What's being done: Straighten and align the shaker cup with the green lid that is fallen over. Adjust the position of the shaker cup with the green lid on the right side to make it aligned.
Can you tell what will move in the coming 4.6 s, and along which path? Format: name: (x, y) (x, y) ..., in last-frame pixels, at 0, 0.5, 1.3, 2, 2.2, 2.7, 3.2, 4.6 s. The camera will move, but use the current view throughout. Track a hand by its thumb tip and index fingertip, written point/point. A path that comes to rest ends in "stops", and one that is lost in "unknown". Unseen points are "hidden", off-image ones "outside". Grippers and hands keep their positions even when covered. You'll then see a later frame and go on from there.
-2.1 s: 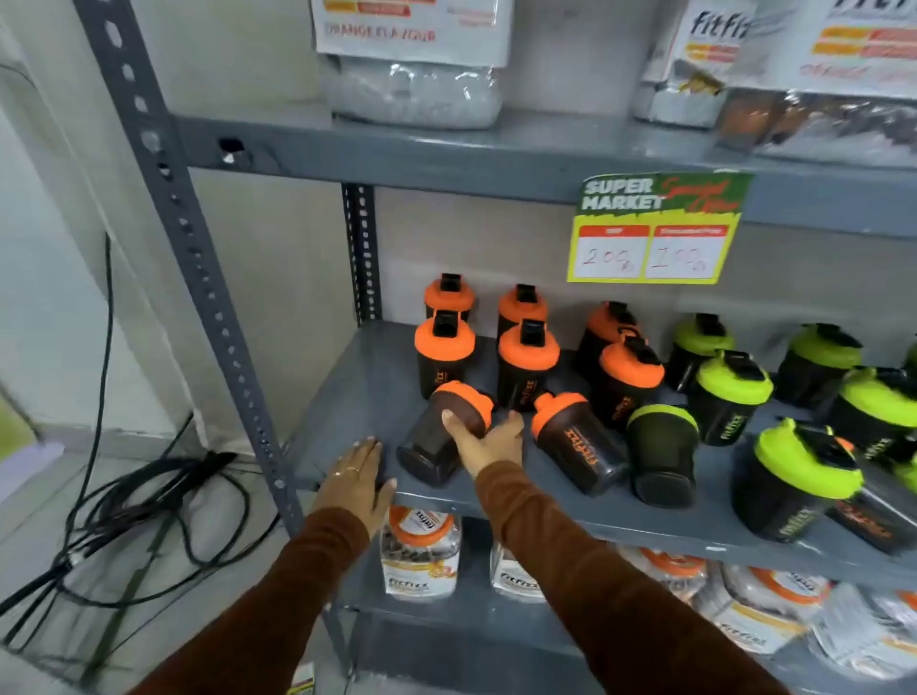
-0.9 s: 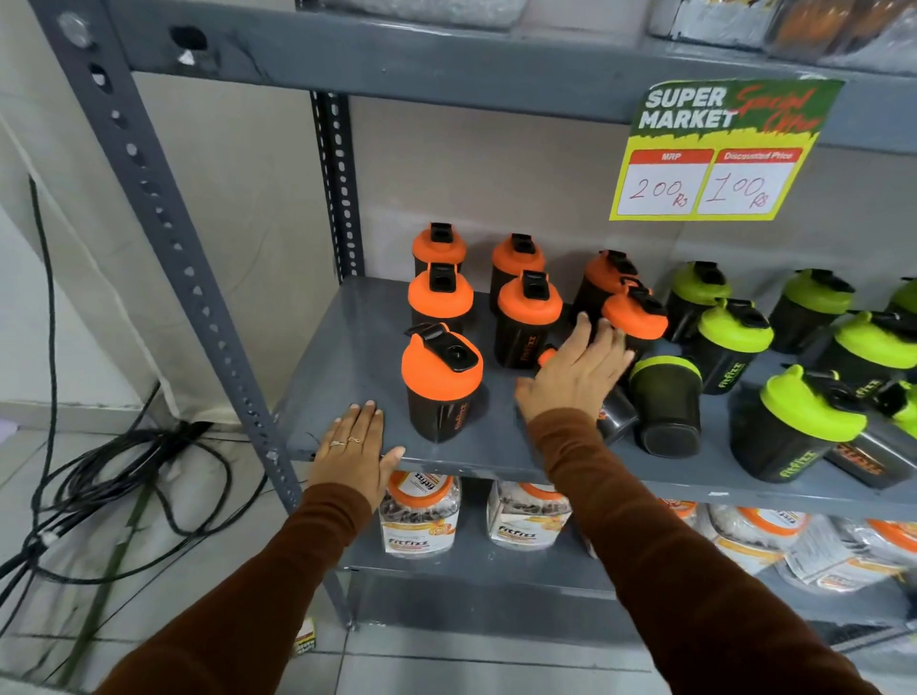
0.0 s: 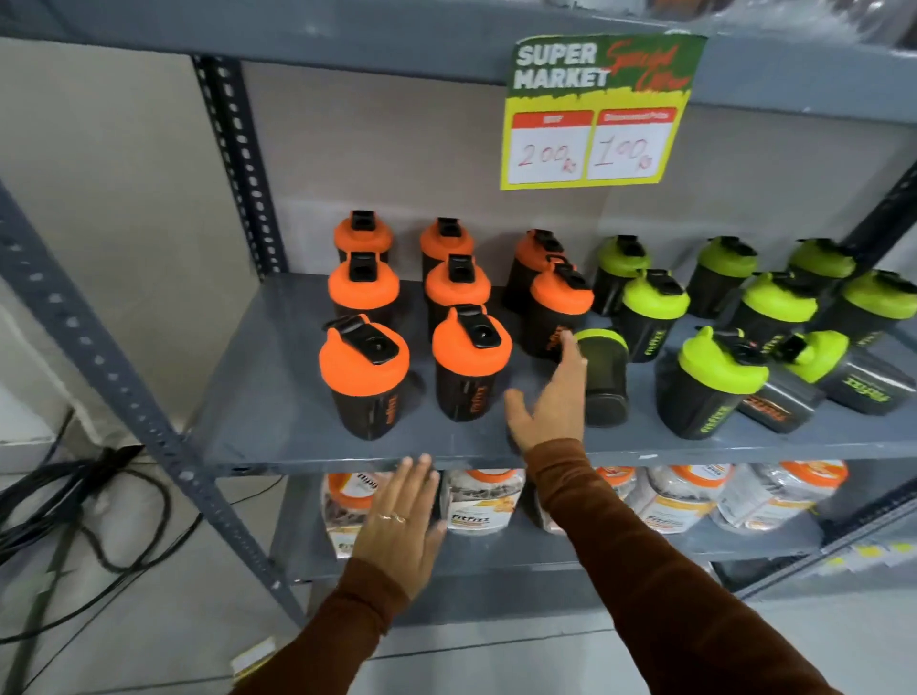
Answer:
black shaker cup with green lid: (602, 375) (597, 374) (870, 297) (845, 351) (849, 362) stops
black shaker cup with orange lid: (777, 400) (777, 400) (777, 400) (777, 400) (756, 371) (835, 311) (658, 320) (627, 375)
black shaker cup with green lid: (851, 373) (851, 373) (851, 373) (851, 373) (851, 373) (851, 373) (851, 373) (818, 362)
left hand: (441, 506)/(431, 468) (575, 461)/(534, 460) (605, 438)/(574, 400) (605, 437)/(573, 399) (604, 436)/(573, 399) (605, 438)/(574, 399) (621, 451)/(546, 406) (840, 446)/(770, 403)
right hand: (508, 391)/(563, 340) (581, 363)/(642, 348) (827, 308)/outside (834, 355)/outside (745, 399)/(758, 333) (792, 341)/(879, 299) (623, 368)/(689, 293) (844, 392)/(877, 340)

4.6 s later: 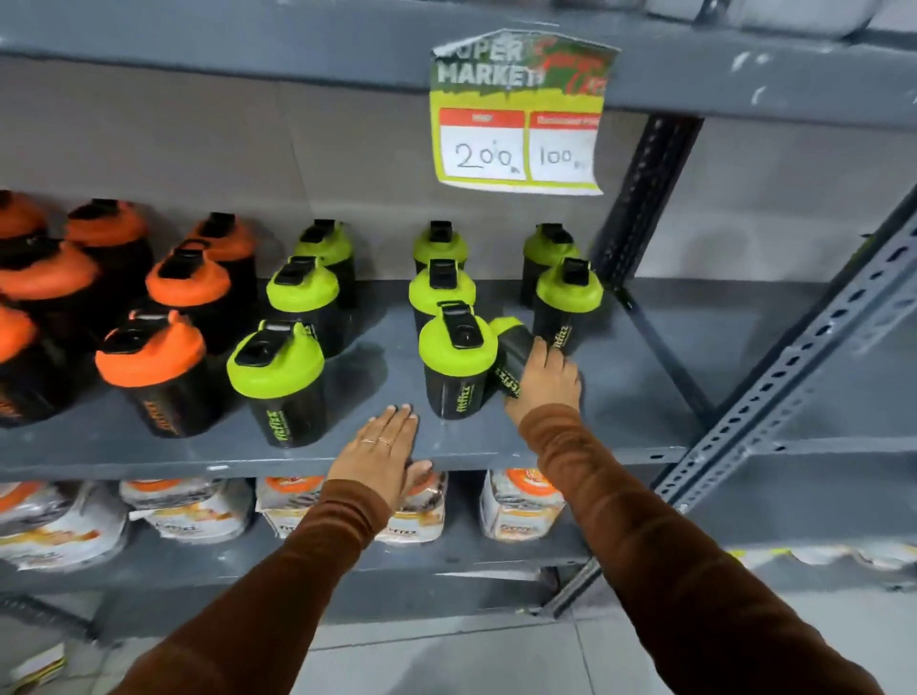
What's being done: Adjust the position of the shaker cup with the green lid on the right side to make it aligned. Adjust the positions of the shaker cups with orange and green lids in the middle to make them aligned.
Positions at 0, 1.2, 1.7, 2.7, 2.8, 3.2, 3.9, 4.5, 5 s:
black shaker cup with green lid: (457, 361) (449, 373) (448, 383) (446, 384) (445, 383) (445, 384) (455, 384) stops
black shaker cup with green lid: (519, 358) (588, 373) (587, 377) (594, 382) (595, 381) (592, 382) (600, 384) stops
left hand: (432, 455)/(412, 405) (470, 421)/(425, 391) (468, 441)/(424, 401) (466, 443)/(423, 401) (466, 443)/(423, 402) (460, 443)/(422, 402) (418, 436)/(385, 405) (205, 435)/(103, 391) (189, 436)/(144, 377)
right hand: (505, 393)/(543, 335) (550, 417)/(604, 386) (557, 435)/(607, 391) (566, 442)/(607, 404) (565, 443)/(608, 403) (565, 440)/(607, 401) (507, 457)/(533, 431) (251, 444)/(333, 375) (252, 429)/(329, 378)

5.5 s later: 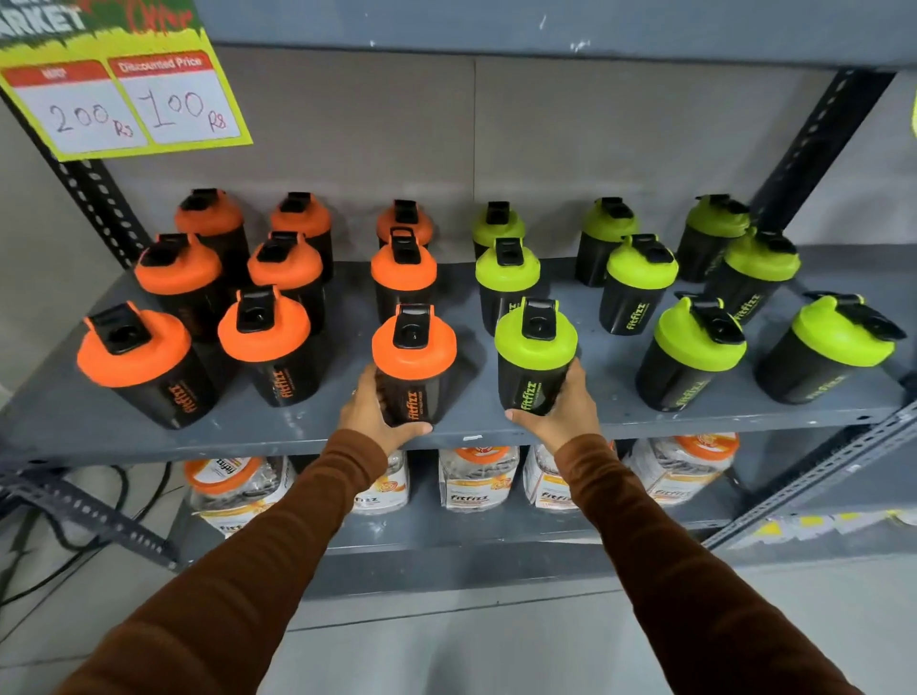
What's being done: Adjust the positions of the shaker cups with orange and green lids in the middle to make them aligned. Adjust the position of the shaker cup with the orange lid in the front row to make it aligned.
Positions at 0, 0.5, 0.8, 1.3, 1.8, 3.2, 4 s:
black shaker cup with orange lid: (146, 365) (146, 365) (146, 365) (146, 365) (164, 369) (159, 378) (165, 377)
black shaker cup with orange lid: (271, 348) (271, 348) (271, 348) (271, 348) (286, 353) (285, 366) (286, 366)
left hand: (432, 428)/(384, 367) (430, 426)/(380, 368) (424, 417)/(364, 358) (200, 397)/(119, 390) (204, 415)/(134, 366) (187, 438)/(151, 389) (188, 440)/(158, 398)
right hand: (504, 417)/(553, 357) (505, 421)/(550, 356) (503, 415)/(581, 357) (243, 406)/(314, 339) (261, 407)/(323, 345) (259, 429)/(316, 367) (259, 430)/(317, 368)

